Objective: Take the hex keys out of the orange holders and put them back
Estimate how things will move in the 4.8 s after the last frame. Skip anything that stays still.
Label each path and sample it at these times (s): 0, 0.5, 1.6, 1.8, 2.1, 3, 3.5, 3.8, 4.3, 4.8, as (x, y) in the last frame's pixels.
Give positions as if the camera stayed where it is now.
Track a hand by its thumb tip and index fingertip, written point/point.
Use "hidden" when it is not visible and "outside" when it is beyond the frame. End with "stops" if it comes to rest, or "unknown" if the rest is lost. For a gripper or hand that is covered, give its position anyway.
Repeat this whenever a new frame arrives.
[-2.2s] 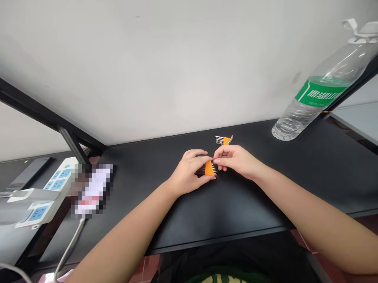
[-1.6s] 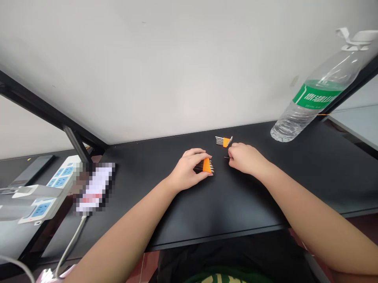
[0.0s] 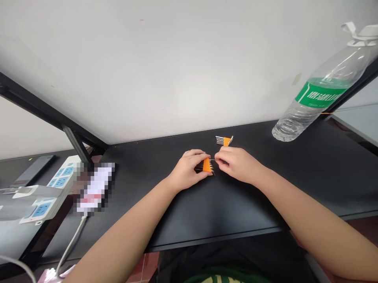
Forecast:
orange hex key holder with keys: (207, 165) (209, 168) (205, 165) (206, 166) (208, 168) (198, 156) (189, 152) (189, 151) (188, 150) (187, 149)
orange hex key holder: (226, 141) (226, 141) (226, 141) (226, 141) (226, 141) (226, 141) (221, 145) (212, 156) (208, 164) (208, 164)
left hand: (210, 174)/(210, 157) (211, 176)/(213, 161) (211, 173)/(209, 160) (212, 174)/(209, 159) (214, 176)/(214, 157) (202, 162)/(199, 149) (193, 156)/(189, 143) (199, 162)/(204, 148) (204, 167)/(212, 164) (204, 166)/(211, 166)
right hand: (220, 161)/(221, 166) (217, 163)/(217, 167) (211, 161)/(210, 162) (211, 156)/(212, 164) (209, 162)/(208, 165) (232, 142)/(228, 134) (227, 149)/(225, 152) (219, 159)/(218, 163) (214, 171)/(210, 172) (211, 166)/(214, 170)

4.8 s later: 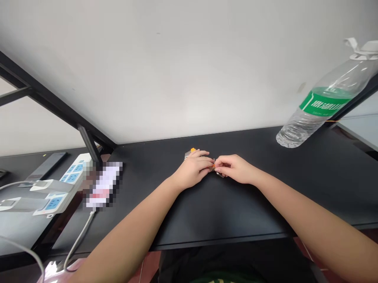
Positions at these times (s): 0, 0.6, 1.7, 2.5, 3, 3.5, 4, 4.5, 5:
orange hex key holder: (213, 167) (211, 165) (210, 162) (203, 161) (205, 162) (205, 162) (214, 168) (215, 173) (216, 178)
bunch of large hex keys: hidden (215, 161) (216, 160) (221, 154) (226, 159) (224, 161) hidden hidden hidden
left hand: (209, 169)/(216, 168) (213, 161)/(209, 164) (214, 161)/(210, 161) (209, 159)/(206, 159) (210, 160)/(206, 160) (210, 161)/(206, 160) (218, 167)/(213, 167) (217, 171)/(214, 170) (218, 178)/(217, 177)
right hand: (216, 169)/(219, 173) (213, 166)/(215, 167) (217, 158)/(219, 164) (225, 147)/(231, 157) (230, 153)/(240, 160) (233, 162)/(231, 161) (216, 165)/(214, 169) (217, 169)/(222, 174) (225, 175)/(226, 180)

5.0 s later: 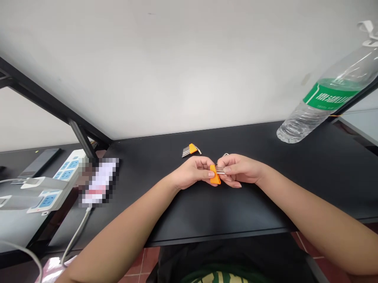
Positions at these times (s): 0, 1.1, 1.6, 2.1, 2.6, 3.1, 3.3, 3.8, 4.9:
orange hex key holder: (214, 175) (213, 164) (212, 164) (213, 165) (212, 164) (212, 162) (208, 161) stops
bunch of small hex keys: (221, 171) (214, 160) (213, 159) (217, 162) (211, 160) (217, 156) (224, 147) (221, 154) (221, 156)
left hand: (217, 175)/(215, 173) (218, 163)/(212, 163) (217, 162)/(211, 162) (219, 164)/(212, 163) (217, 162)/(212, 163) (217, 160)/(210, 160) (213, 160)/(206, 161) stops
right hand: (223, 172)/(225, 176) (214, 159)/(218, 169) (213, 160)/(216, 165) (216, 165)/(221, 169) (214, 158)/(219, 163) (217, 149)/(223, 157) (226, 139)/(232, 147) (223, 146)/(229, 153) (234, 149)/(228, 151)

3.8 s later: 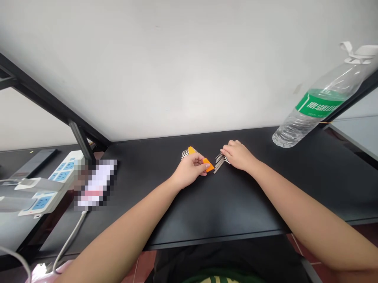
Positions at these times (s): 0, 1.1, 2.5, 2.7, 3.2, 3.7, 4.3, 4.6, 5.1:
orange hex key holder: (208, 165) (207, 164) (205, 159) (204, 158) (205, 157) (209, 162) (203, 160) (204, 162) (206, 164)
largest hex key: hidden hidden (220, 169) (218, 166) (217, 160) (217, 170) hidden hidden hidden
long hex key: hidden hidden hidden hidden hidden hidden hidden (221, 171) (215, 164)
left hand: (212, 164)/(206, 165) (211, 163)/(205, 162) (209, 160)/(206, 153) (207, 159)/(205, 152) (208, 159)/(206, 149) (215, 171)/(213, 154) (204, 167)/(206, 154) (203, 168)/(206, 155) (207, 171)/(209, 157)
right hand: (222, 150)/(227, 157) (232, 152)/(226, 154) (232, 168)/(232, 171) (227, 165)/(227, 168) (228, 158)/(223, 163) (211, 166)/(217, 164) (229, 162)/(226, 165) (233, 168)/(233, 170) (225, 163)/(218, 167)

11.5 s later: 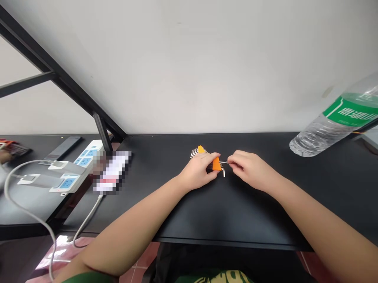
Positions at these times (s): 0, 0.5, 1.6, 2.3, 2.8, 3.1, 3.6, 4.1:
orange hex key holder: (216, 164) (218, 168) stops
left hand: (217, 170)/(221, 156) (218, 172)/(224, 160) (217, 172)/(222, 158) (217, 173)/(222, 159) (218, 173)/(223, 160) (220, 176)/(225, 165) (217, 175)/(223, 162) (218, 174)/(223, 162)
right hand: (234, 164)/(231, 167) (228, 167)/(222, 170) (238, 167)/(236, 169) (237, 162)/(231, 167) (235, 165)/(227, 168) (234, 167)/(230, 166) (241, 162)/(241, 165) (241, 163)/(241, 166)

